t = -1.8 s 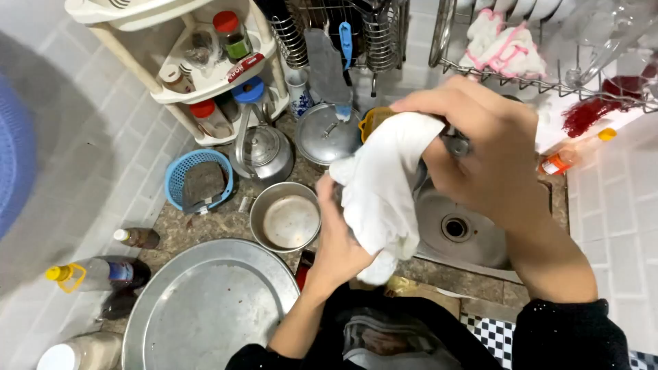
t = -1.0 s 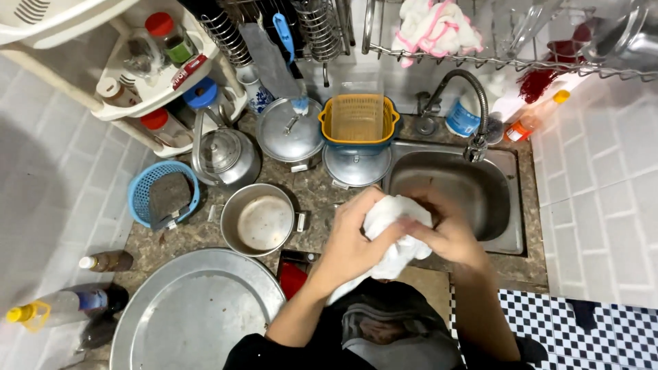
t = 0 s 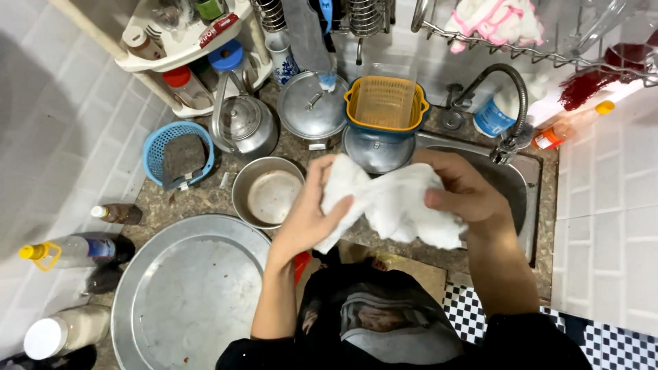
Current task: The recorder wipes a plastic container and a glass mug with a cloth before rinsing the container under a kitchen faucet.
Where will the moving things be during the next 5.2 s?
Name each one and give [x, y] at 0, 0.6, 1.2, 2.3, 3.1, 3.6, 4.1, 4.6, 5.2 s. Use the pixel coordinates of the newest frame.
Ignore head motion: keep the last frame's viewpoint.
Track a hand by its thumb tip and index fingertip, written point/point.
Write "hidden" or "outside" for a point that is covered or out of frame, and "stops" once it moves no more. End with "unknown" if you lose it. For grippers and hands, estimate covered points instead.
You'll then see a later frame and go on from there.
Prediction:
white cloth: [396, 203] [399, 214] [409, 231] [383, 214] [361, 231] [387, 232] [417, 236] [417, 238] [413, 256]
clear rectangular plastic container: [388, 95] [388, 95] [388, 95] [388, 95] [388, 95] [388, 95] [385, 104] [420, 106] [482, 144]
left hand: [352, 201]/[338, 157] [380, 227]/[360, 161] [407, 280]/[401, 252] [363, 252]/[389, 226] [358, 212]/[364, 210] [369, 170]/[379, 168] [353, 103]/[349, 98] [378, 84]/[372, 85] [454, 180]/[441, 140]
right hand: [429, 206]/[416, 195] [423, 192]/[411, 147] [425, 173]/[430, 158] [408, 213]/[375, 204] [365, 236]/[367, 216] [385, 230]/[377, 219] [419, 231]/[406, 227] [418, 232]/[405, 227] [413, 252]/[403, 246]

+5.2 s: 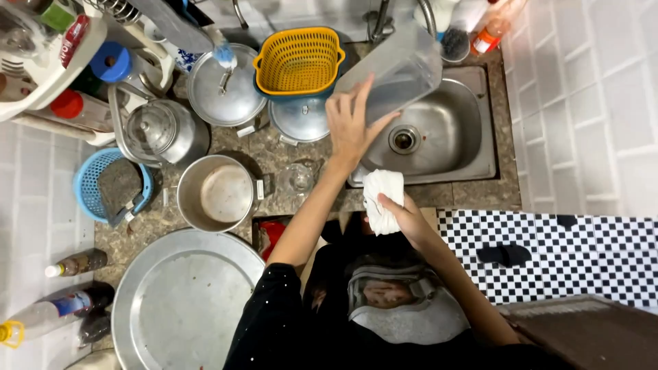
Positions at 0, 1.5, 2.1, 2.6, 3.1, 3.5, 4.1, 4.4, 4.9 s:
white cloth: [383, 200] [332, 225] [336, 228] [318, 177] [317, 187] [329, 233] [308, 197] [306, 195] [336, 242]
clear rectangular plastic container: [391, 74] [277, 220] [282, 219] [307, 226] [299, 240] [277, 230] [288, 238] [277, 245] [270, 237]
left hand: [395, 111]/[365, 74] [296, 196]/[264, 184] [314, 198]/[270, 183] [332, 203]/[293, 185] [315, 215]/[284, 201] [301, 211]/[270, 201] [329, 214]/[283, 200] [329, 219]/[271, 199] [308, 211]/[264, 193]
right hand: [381, 197]/[372, 194] [353, 235]/[337, 223] [320, 219]/[312, 215] [317, 169]/[320, 158] [322, 185]/[315, 179] [341, 237]/[328, 229] [305, 208]/[300, 179] [305, 186]/[295, 176] [338, 244]/[324, 238]

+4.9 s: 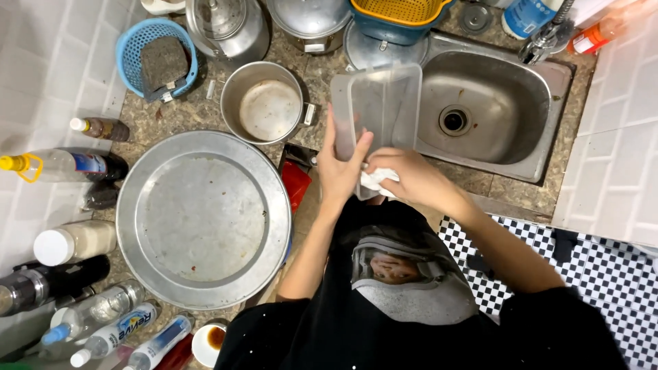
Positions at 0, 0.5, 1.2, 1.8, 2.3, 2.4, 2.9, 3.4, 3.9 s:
white cloth: [378, 180] [400, 114] [398, 126] [358, 112] [357, 172] [360, 172] [440, 114] [331, 156] [351, 133]
clear rectangular plastic container: [378, 121] [399, 160] [387, 146] [382, 129] [360, 118] [360, 118] [355, 127] [341, 102] [367, 110]
left hand: [368, 137]/[327, 103] [388, 159]/[355, 126] [366, 143]/[340, 123] [364, 141]/[330, 118] [340, 124]/[309, 97] [346, 126]/[310, 96] [328, 129]/[337, 119] [356, 139]/[367, 132] [374, 114]/[354, 108]
right hand: [380, 183]/[368, 172] [414, 130]/[408, 121] [411, 106]/[416, 103] [362, 126]/[367, 100] [363, 179]/[347, 164] [359, 180]/[346, 160] [444, 115]/[455, 85] [325, 165]/[321, 149] [342, 156]/[335, 151]

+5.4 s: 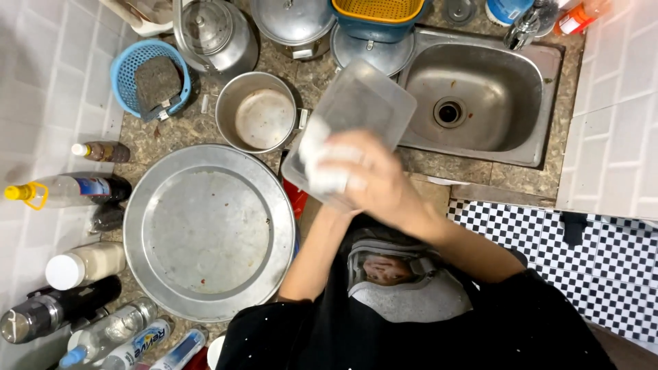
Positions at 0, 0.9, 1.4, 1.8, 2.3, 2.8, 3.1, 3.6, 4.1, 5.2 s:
white cloth: [326, 161] [399, 49] [411, 106] [387, 133] [403, 114] [389, 130] [385, 134] [392, 118] [384, 81] [377, 104]
clear rectangular plastic container: [352, 123] [360, 148] [332, 112] [325, 89] [322, 79] [321, 98] [319, 99] [329, 128] [350, 131] [394, 135]
left hand: [339, 138]/[367, 117] [393, 172]/[405, 171] [376, 138]/[377, 150] [352, 96]/[350, 81] [320, 103]/[306, 90] [338, 111]/[346, 99] [354, 113]/[374, 98] [368, 133]/[381, 120] [364, 123]/[376, 107] [381, 154]/[349, 119]
right hand: [324, 184]/[318, 170] [402, 52]/[393, 34] [415, 99]/[416, 81] [396, 126]/[392, 105] [403, 127]/[415, 104] [380, 161]/[377, 152] [365, 163]/[373, 152] [389, 145]/[397, 119] [390, 93]/[381, 76] [381, 113]/[378, 86]

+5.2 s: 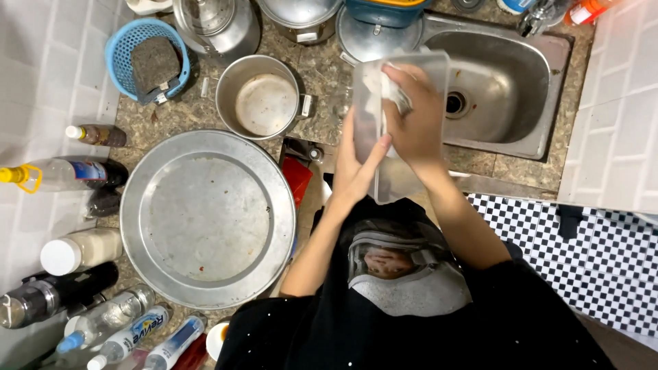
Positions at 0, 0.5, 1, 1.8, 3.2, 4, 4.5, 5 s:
white cloth: [385, 90] [359, 161] [358, 129] [421, 120] [459, 99] [385, 182] [466, 82] [428, 91]
clear rectangular plastic container: [401, 123] [372, 106] [370, 116] [377, 128] [387, 129] [336, 105] [382, 189] [390, 162]
left hand: [387, 142]/[354, 106] [347, 123]/[325, 86] [338, 124]/[322, 89] [358, 137]/[330, 106] [393, 170]/[353, 122] [350, 152]/[311, 107] [337, 177]/[362, 138] [366, 128]/[390, 119]
right hand: [388, 100]/[387, 71] [367, 168]/[350, 148] [347, 147]/[344, 139] [385, 129]/[385, 118] [455, 99]/[466, 72] [380, 199]/[371, 182] [482, 56]/[475, 51] [432, 107]/[432, 80]

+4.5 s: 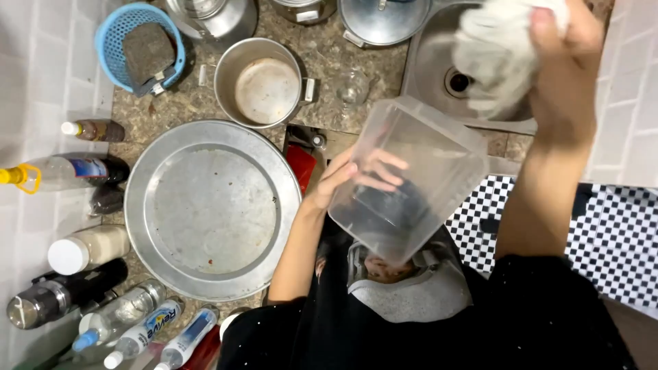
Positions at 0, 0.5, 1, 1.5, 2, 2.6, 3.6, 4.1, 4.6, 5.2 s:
white cloth: [501, 53] [459, 67] [494, 90] [482, 87] [454, 35] [460, 77] [474, 74] [419, 62] [459, 84] [457, 155]
clear rectangular plastic container: [407, 178] [413, 146] [402, 68] [390, 78] [388, 91] [406, 49] [410, 102] [417, 101] stops
left hand: [359, 167]/[382, 122] [387, 112]/[410, 99] [432, 86]/[449, 80] [453, 74]/[466, 49] [413, 50]/[392, 37] [384, 43]/[341, 31] [403, 109]/[374, 96] [432, 107]/[374, 91] [431, 110]/[377, 96] [432, 120]/[371, 102]
right hand: [521, 22]/[511, 18] [464, 85]/[464, 54] [495, 72]/[497, 51] [484, 78]/[482, 55] [454, 13]/[436, 14] [466, 59]/[457, 37] [482, 55]/[479, 46] [425, 80]/[408, 56] [438, 117]/[432, 99] [423, 145]/[424, 141]

